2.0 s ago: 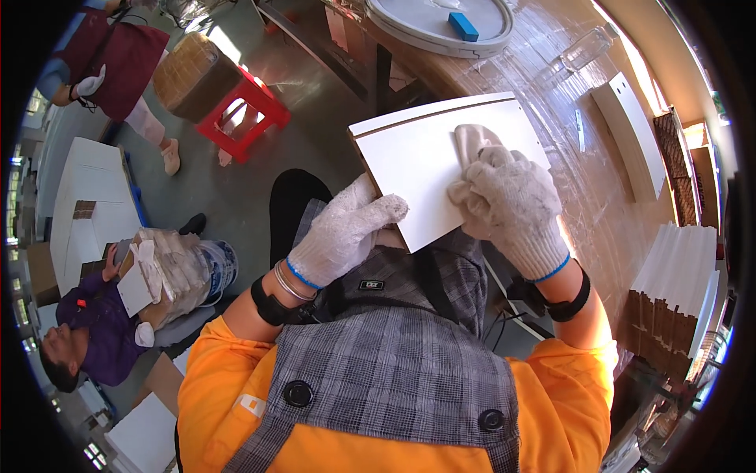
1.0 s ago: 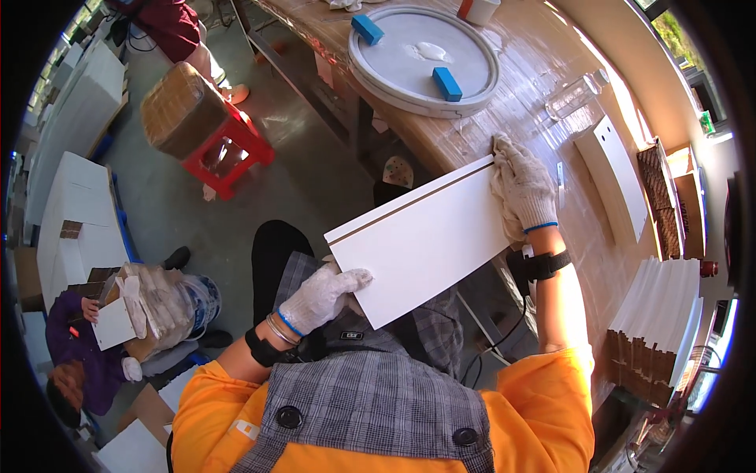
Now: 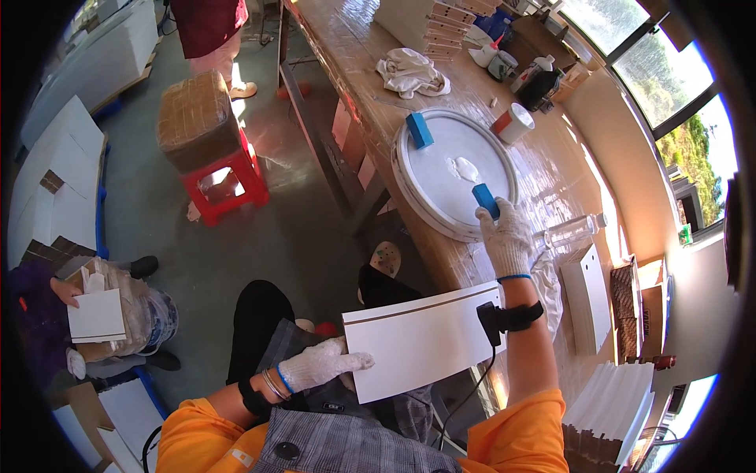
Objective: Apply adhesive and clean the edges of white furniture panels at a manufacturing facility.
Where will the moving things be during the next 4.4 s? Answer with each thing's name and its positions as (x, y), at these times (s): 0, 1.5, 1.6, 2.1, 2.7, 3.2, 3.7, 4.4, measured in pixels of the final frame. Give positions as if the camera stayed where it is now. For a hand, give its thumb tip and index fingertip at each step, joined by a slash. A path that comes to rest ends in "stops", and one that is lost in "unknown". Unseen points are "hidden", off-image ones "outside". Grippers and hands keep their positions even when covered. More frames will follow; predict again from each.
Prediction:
blue applicator block: (486, 200) (487, 170) (487, 170) (488, 173) (494, 173) (418, 252) (359, 312) (365, 309)
left hand: (370, 357)/(372, 351) (371, 353)/(373, 350) (371, 353)/(373, 350) (373, 350)/(376, 344) (377, 353)/(377, 338) (401, 356)/(397, 332) (405, 357)/(400, 343) (407, 358)/(402, 342)
right hand: (481, 213)/(499, 200) (491, 173)/(494, 151) (492, 172)/(494, 150) (495, 176)/(498, 154) (503, 170)/(505, 160) (448, 249)/(452, 194) (396, 318)/(366, 283) (402, 313)/(369, 290)

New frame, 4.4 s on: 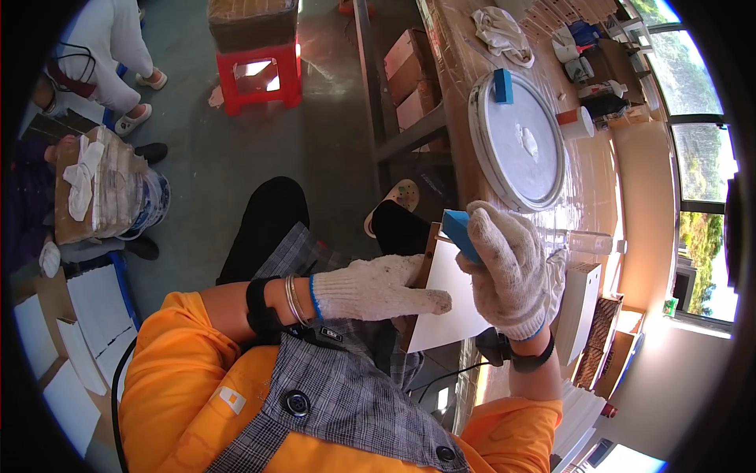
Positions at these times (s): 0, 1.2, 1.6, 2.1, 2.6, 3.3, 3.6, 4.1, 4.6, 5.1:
white grooved furniture panel: (463, 298) (462, 301) (453, 286) (443, 278) (442, 277) (436, 270) (436, 271) (437, 271) stops
blue applicator block: (463, 234) (467, 242) (484, 262) (493, 292) (531, 334) (521, 333) stops
left hand: (449, 301)/(433, 284) (448, 305)/(435, 285) (419, 284)/(410, 269) (381, 272)/(388, 261) (373, 273)/(379, 265) (360, 270)/(368, 259) (359, 270)/(368, 259) (362, 271)/(371, 265) (364, 273)/(373, 264) (368, 273)/(374, 267)
right hand: (463, 253)/(461, 215) (463, 262)/(466, 228) (459, 285)/(500, 236) (502, 301)/(506, 280) (534, 339)/(547, 332) (511, 337)/(538, 325) (509, 337)/(539, 326) (516, 333)/(542, 318) (519, 332)/(547, 313) (515, 335)/(542, 320)

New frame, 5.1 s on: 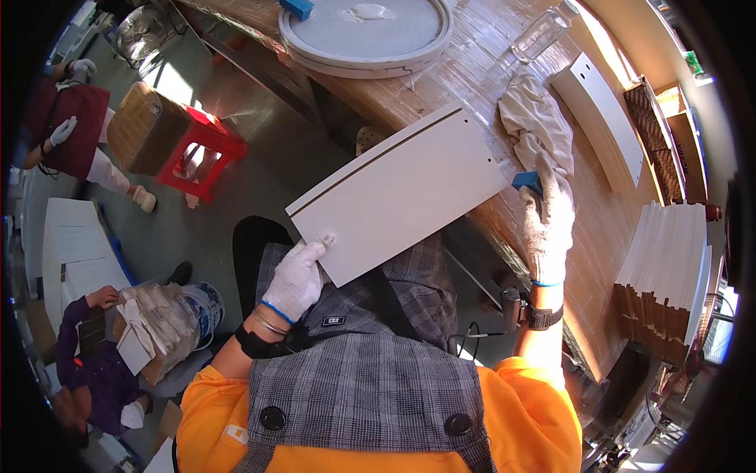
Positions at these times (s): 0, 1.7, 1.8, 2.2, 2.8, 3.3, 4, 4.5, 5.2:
white grooved furniture panel: (399, 193) (408, 242) (406, 240) (402, 233) (396, 226) (399, 226) (403, 162) (664, 202) (704, 315)
blue applicator block: (528, 182) (584, 229) (583, 230) (582, 231) (535, 181) (394, 25) (396, 37) stops
left hand: (322, 241)/(331, 231) (322, 275)/(348, 258) (322, 275)/(345, 256) (317, 249)/(298, 239) (313, 243)/(307, 221) (315, 246)/(335, 219) (343, 230)/(351, 212) (584, 322)/(603, 287) (518, 282)/(531, 231)
right hand: (529, 195)/(541, 155) (599, 249)/(613, 215) (598, 247)/(612, 213) (595, 247)/(605, 216) (548, 190)/(554, 152) (371, 81)/(381, 31) (440, 326)/(433, 286) (599, 322)/(620, 305) (688, 377)/(690, 365)

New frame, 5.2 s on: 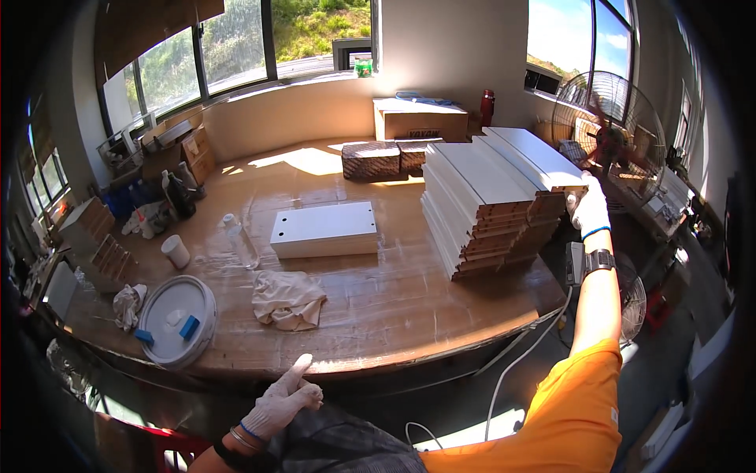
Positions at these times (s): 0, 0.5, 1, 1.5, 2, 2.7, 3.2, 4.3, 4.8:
white grooved furniture panel: (532, 154) (525, 162) (516, 159) (504, 160) stops
white grooved furniture panel: (325, 221) (325, 221) (325, 221) (325, 221) (323, 226) (258, 298) (227, 435) (234, 430) (237, 426)
off-white wiping rag: (288, 299) (288, 299) (288, 299) (288, 299) (288, 299) (288, 299) hidden (230, 398) (221, 407)
left hand: (313, 391)/(304, 359) (325, 393)/(320, 366) (320, 396)/(317, 372) (301, 404)/(297, 383) (243, 433)/(244, 423) (187, 418)/(206, 400) (215, 458)/(218, 447) (195, 454)/(211, 430) (199, 455)/(211, 431)
right hand: (587, 175)/(577, 173) (568, 175)/(585, 180) (534, 179)/(538, 172) (387, 224)/(389, 187) (337, 249)/(335, 217) (304, 304)/(295, 288) (250, 332)/(230, 319) (241, 401)/(222, 382) (233, 417)/(210, 395)

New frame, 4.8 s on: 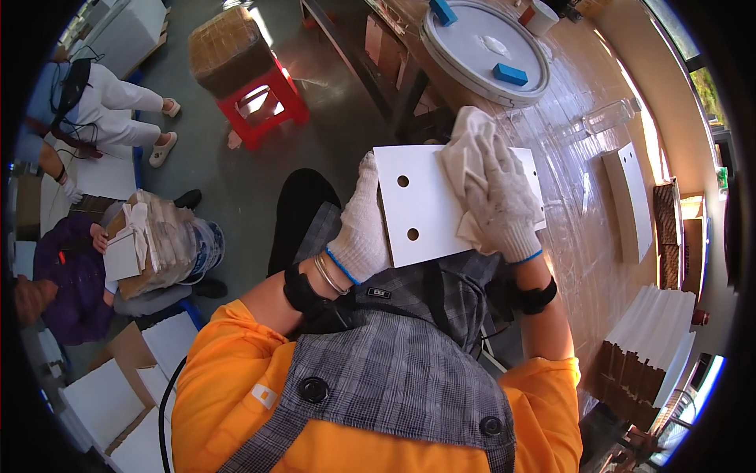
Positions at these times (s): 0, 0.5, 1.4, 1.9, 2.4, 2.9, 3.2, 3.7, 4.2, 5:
white grooved furniture panel: (455, 201) (469, 195) (513, 231) (503, 229) (484, 223) (496, 220) (486, 223) (523, 211) (659, 230) (681, 355)
off-white wiping rag: (472, 171) (552, 219) (639, 225) (571, 221) (543, 200) (471, 233) (550, 227) (593, 267) stops
left hand: (369, 165)/(422, 165) (417, 183)/(432, 179) (447, 247)/(479, 236) (435, 232)/(446, 183) (424, 225)/(434, 200) (426, 190)/(450, 195) (418, 197)/(433, 197) (425, 193)/(442, 191) (595, 279)/(598, 268) (503, 210)/(501, 199)
right hand: (462, 190)/(476, 147) (557, 228)/(571, 195) (620, 243)/(644, 213) (572, 225)/(579, 204) (545, 218)/(551, 186) (444, 257)/(441, 219) (535, 247)/(547, 219) (596, 264)/(622, 256) (601, 295)/(593, 278) (659, 395)/(654, 389)

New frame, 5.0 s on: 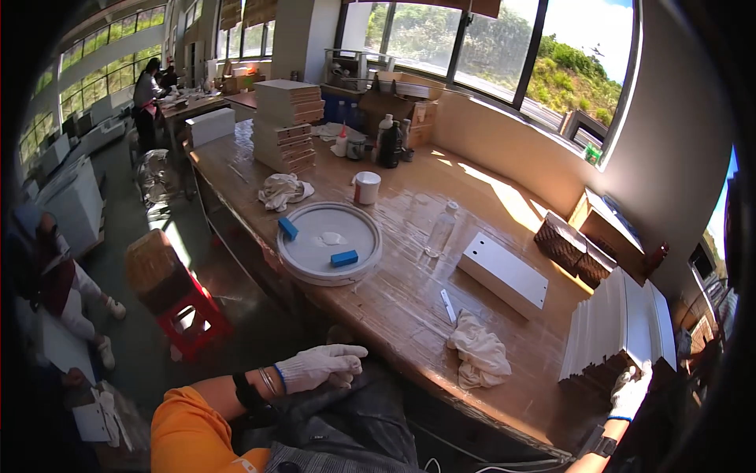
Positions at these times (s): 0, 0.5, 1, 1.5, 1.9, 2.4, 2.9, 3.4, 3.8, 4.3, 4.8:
white grooved furniture panel: (506, 268) (506, 268) (506, 268) (506, 268) (506, 268) (506, 268) (506, 268) (503, 274) (391, 336) (346, 367) (343, 363)
off-white wiping rag: (478, 351) (478, 351) (478, 351) (478, 351) (478, 351) (478, 351) (478, 351) (478, 351) (478, 351) (469, 350) (305, 377)
left hand: (356, 359)/(362, 352) (328, 368)/(336, 361) (292, 372)/(292, 372) (287, 375)/(299, 373) (304, 369)/(313, 369) (310, 365)/(320, 363) (266, 380)/(276, 378) (292, 353)/(301, 353) (300, 326)/(332, 328) (277, 353)/(313, 353) (278, 362)/(305, 353)
right hand: (645, 356)/(635, 359) (351, 339)/(352, 328) (337, 339)/(336, 316) (623, 323)/(638, 316) (577, 236)/(600, 215) (642, 245)/(660, 241) (505, 279)/(533, 260) (511, 297)/(513, 275) (425, 350)/(413, 328) (465, 347)/(469, 323) (302, 394)/(290, 361)

